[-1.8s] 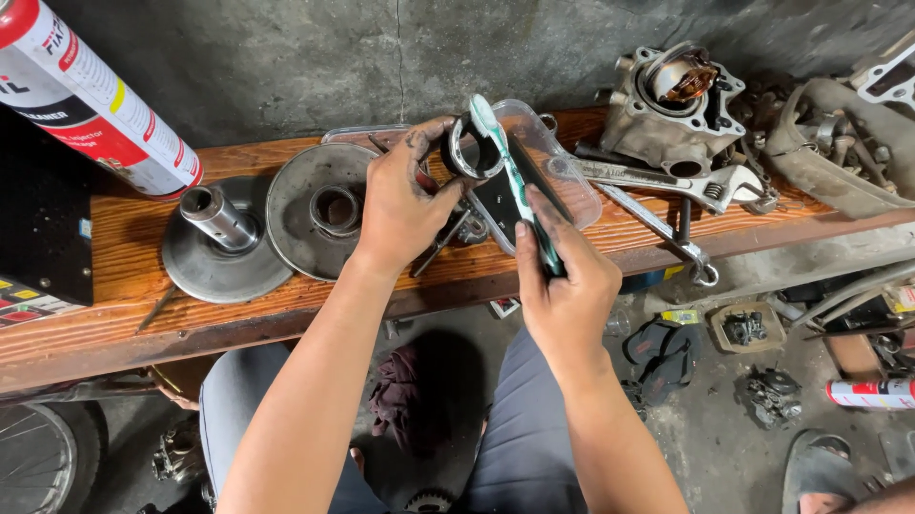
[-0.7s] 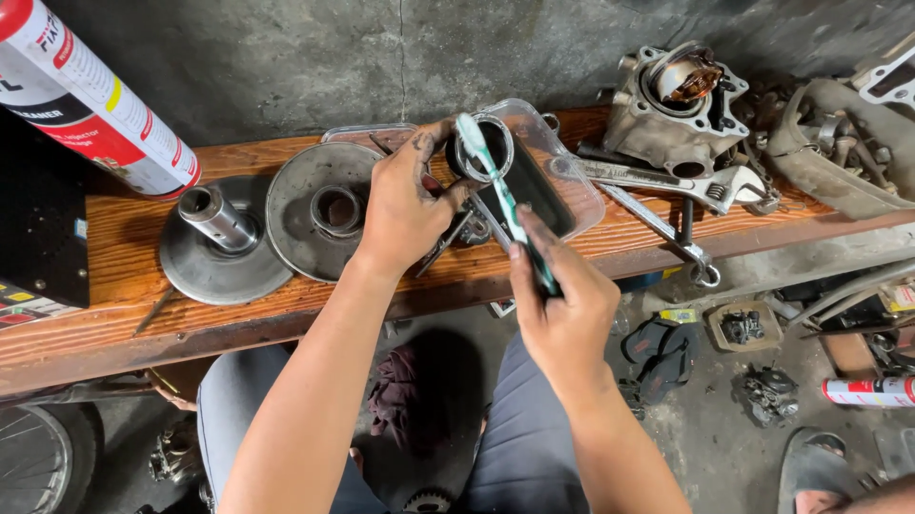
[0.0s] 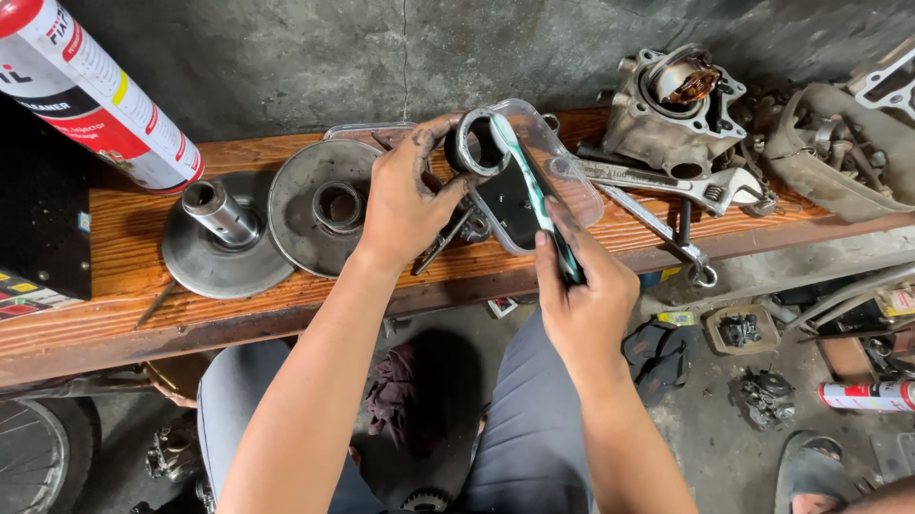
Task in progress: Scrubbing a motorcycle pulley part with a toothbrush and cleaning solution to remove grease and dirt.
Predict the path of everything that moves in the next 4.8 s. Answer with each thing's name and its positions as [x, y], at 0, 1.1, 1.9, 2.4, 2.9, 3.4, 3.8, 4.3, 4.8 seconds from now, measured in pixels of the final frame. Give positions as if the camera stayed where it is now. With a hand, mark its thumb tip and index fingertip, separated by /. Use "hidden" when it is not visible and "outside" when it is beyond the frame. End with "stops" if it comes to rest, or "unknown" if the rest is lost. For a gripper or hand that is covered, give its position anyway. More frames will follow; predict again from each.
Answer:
green and white toothbrush: [536, 200] [582, 200] [535, 201] [534, 201] [548, 199] [545, 198] [543, 200] [548, 190] [534, 201]
flanged metal pulley sleeve: [479, 144] [472, 147] [489, 131] [491, 133] [493, 133] [486, 130] [486, 129] [502, 124] [500, 125]
left hand: [477, 173]/[462, 118] [473, 165]/[466, 120] [480, 137]/[467, 89] [463, 113]/[476, 124] [479, 121]/[485, 105] [464, 129]/[477, 92] [466, 121]/[468, 113] [483, 103]/[484, 115] [481, 100]/[478, 120]
right hand: [546, 233]/[546, 210] [572, 234]/[573, 222] [544, 238]/[557, 211] [542, 228]/[544, 214] [556, 223]/[561, 220] [552, 235]/[566, 222] [550, 222]/[554, 220] [557, 211]/[566, 210] [540, 227]/[545, 222]

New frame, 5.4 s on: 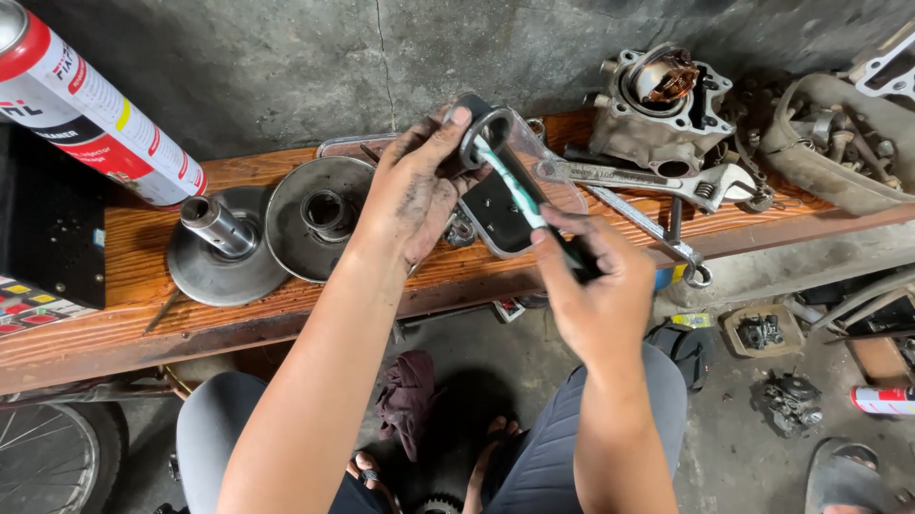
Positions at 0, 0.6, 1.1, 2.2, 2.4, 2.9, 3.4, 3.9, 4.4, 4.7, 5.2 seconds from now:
green and white toothbrush: [529, 207] [514, 198] [539, 204] [517, 200] [505, 206] [518, 192] [510, 196] [517, 192] [551, 192] [517, 200] [567, 187]
flanged metal pulley sleeve: [479, 130] [452, 133] [462, 126] [458, 138] [461, 135] [461, 124] [468, 128] [462, 130] [443, 116] [455, 121] [455, 117]
left hand: [462, 108]/[468, 117] [419, 123]/[438, 83] [435, 125]/[448, 115] [427, 142]/[444, 102] [442, 122]/[442, 94] [442, 119]/[441, 108] [444, 125]/[454, 129] [451, 116]/[449, 97] [436, 130]/[421, 93] [457, 122]/[437, 89] [445, 115]/[439, 102]
right hand: [537, 231]/[539, 222] [517, 209]/[521, 189] [550, 240]/[561, 208] [528, 234]/[537, 214] [514, 241]/[526, 219] [528, 218]/[531, 217] [517, 218]/[520, 216] [525, 216]/[532, 214] [563, 223]/[568, 200] [519, 215]/[521, 207] [584, 218]/[586, 207]

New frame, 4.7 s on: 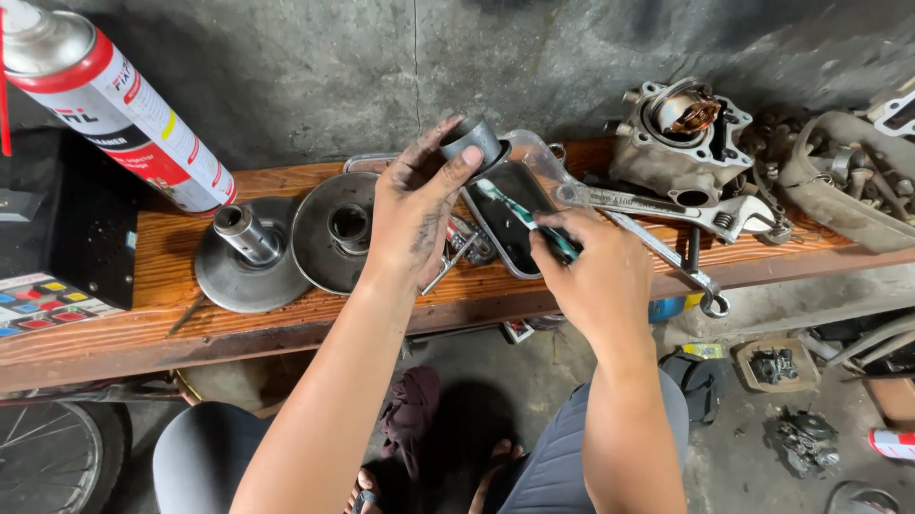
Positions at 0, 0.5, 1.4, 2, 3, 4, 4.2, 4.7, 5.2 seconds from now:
green and white toothbrush: [532, 223] [581, 212] [550, 210] [544, 205] [548, 213] [548, 215] [526, 225] [531, 217] [562, 219]
flanged metal pulley sleeve: [475, 147] [475, 144] [493, 151] [476, 148] [463, 152] [486, 155] [480, 152] [473, 158] [466, 155]
left hand: [478, 149]/[459, 117] [466, 142]/[460, 129] [480, 148]/[469, 133] [466, 141]/[452, 129] [447, 148]/[451, 145] [477, 147]/[478, 149] [473, 148]/[472, 149] [467, 153]/[466, 149] [479, 170]/[449, 132]
right hand: [534, 238]/[536, 230] [597, 242]/[600, 233] [555, 233]/[567, 234] [552, 227]/[558, 227] [552, 229]/[550, 212] [560, 233]/[568, 234] [539, 249]/[546, 246] [545, 241]/[548, 235] [575, 238]/[578, 229]

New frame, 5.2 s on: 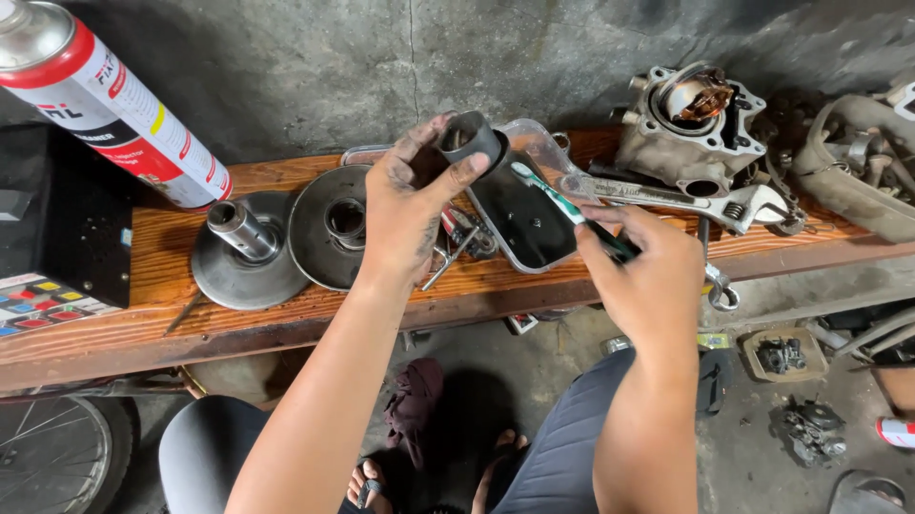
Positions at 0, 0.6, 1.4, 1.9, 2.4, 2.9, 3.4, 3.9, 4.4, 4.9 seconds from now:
green and white toothbrush: [572, 211] [581, 205] [548, 228] [553, 218] [549, 227] [538, 208] [582, 210] [541, 195] [563, 206] [584, 209]
flanged metal pulley sleeve: [473, 144] [469, 159] [488, 154] [486, 160] [478, 157] [472, 150] [475, 155] [478, 167] [495, 164] [473, 153]
left hand: [487, 160]/[454, 119] [504, 181]/[460, 133] [491, 161]/[461, 116] [481, 163]/[469, 109] [474, 139]/[471, 119] [471, 128]/[474, 113] [492, 149]/[472, 129] [505, 174]/[477, 127] [527, 174]/[498, 124] [498, 160]/[458, 123]
right hand: [585, 231]/[588, 222] [593, 233]/[593, 212] [550, 265]/[555, 243] [558, 268]/[569, 237] [556, 268]/[562, 248] [547, 220]/[547, 207] [596, 241]/[589, 212] [558, 231]/[554, 220] [581, 244]/[579, 229] [594, 240]/[593, 222]

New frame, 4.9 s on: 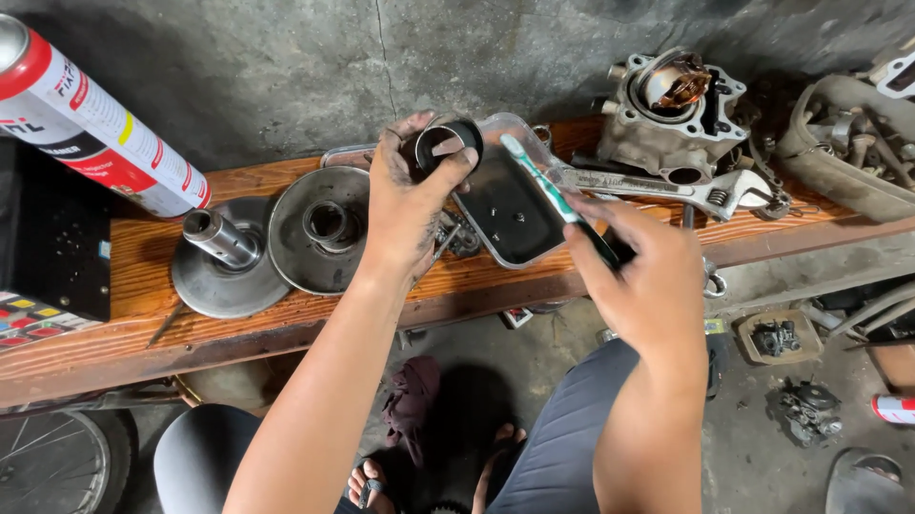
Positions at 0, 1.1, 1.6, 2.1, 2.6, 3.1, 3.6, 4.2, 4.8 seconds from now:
green and white toothbrush: [560, 203] [546, 206] [540, 197] [546, 204] [541, 203] [534, 206] [557, 192] [533, 198] [538, 203]
flanged metal pulley sleeve: [448, 150] [464, 152] [478, 164] [464, 149] [462, 151] [460, 150] [463, 153] [467, 162] [458, 155]
left hand: [472, 156]/[431, 121] [484, 154]/[461, 117] [503, 174]/[474, 123] [475, 142]/[464, 116] [469, 136]/[463, 111] [456, 138]/[445, 119] [479, 162]/[453, 124] [487, 167]/[466, 123] [478, 153]/[456, 113]
right hand: [572, 234]/[570, 215] [561, 239]/[559, 221] [555, 227]/[559, 219] [560, 237]/[559, 226] [556, 236]/[552, 227] [534, 220]/[533, 202] [567, 220]/[559, 187] [550, 229]/[547, 208] [554, 234]/[550, 211]

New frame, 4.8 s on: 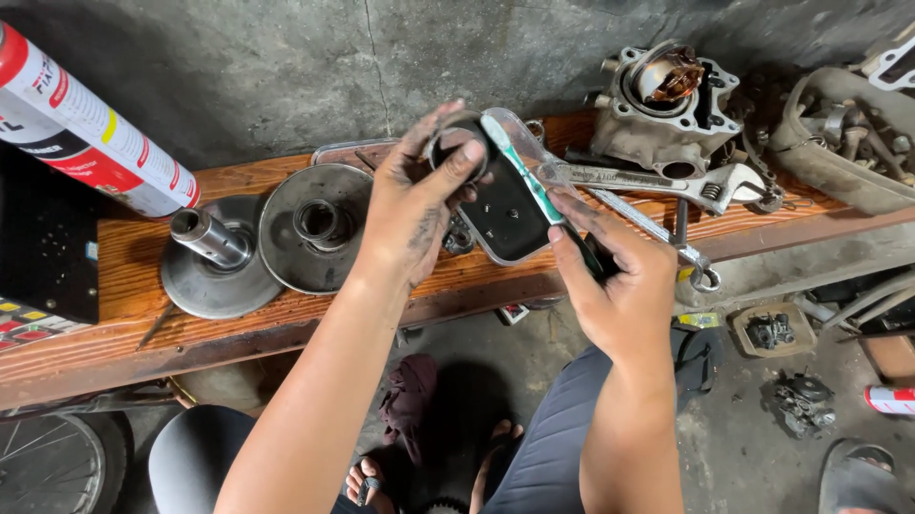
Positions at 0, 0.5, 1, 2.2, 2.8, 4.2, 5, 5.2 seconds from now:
green and white toothbrush: [540, 197] [561, 205] [515, 196] [517, 188] [526, 191] [528, 194] [528, 192] [532, 184]
flanged metal pulley sleeve: [459, 148] [456, 148] [449, 137] [466, 161] [463, 156] [475, 171] [457, 154] [460, 157]
left hand: [480, 146]/[458, 106] [466, 141]/[437, 117] [463, 137]/[441, 106] [483, 173]/[466, 120] [484, 151]/[462, 112] [500, 177]/[476, 128] [479, 157]/[454, 120] [485, 164]/[459, 123]
right hand: [556, 228]/[552, 205] [575, 231]/[572, 211] [515, 200]/[508, 192] [527, 229]/[534, 197] [540, 224]/[539, 208] [540, 238]/[547, 209] [534, 208]/[529, 185] [535, 195]/[535, 185]

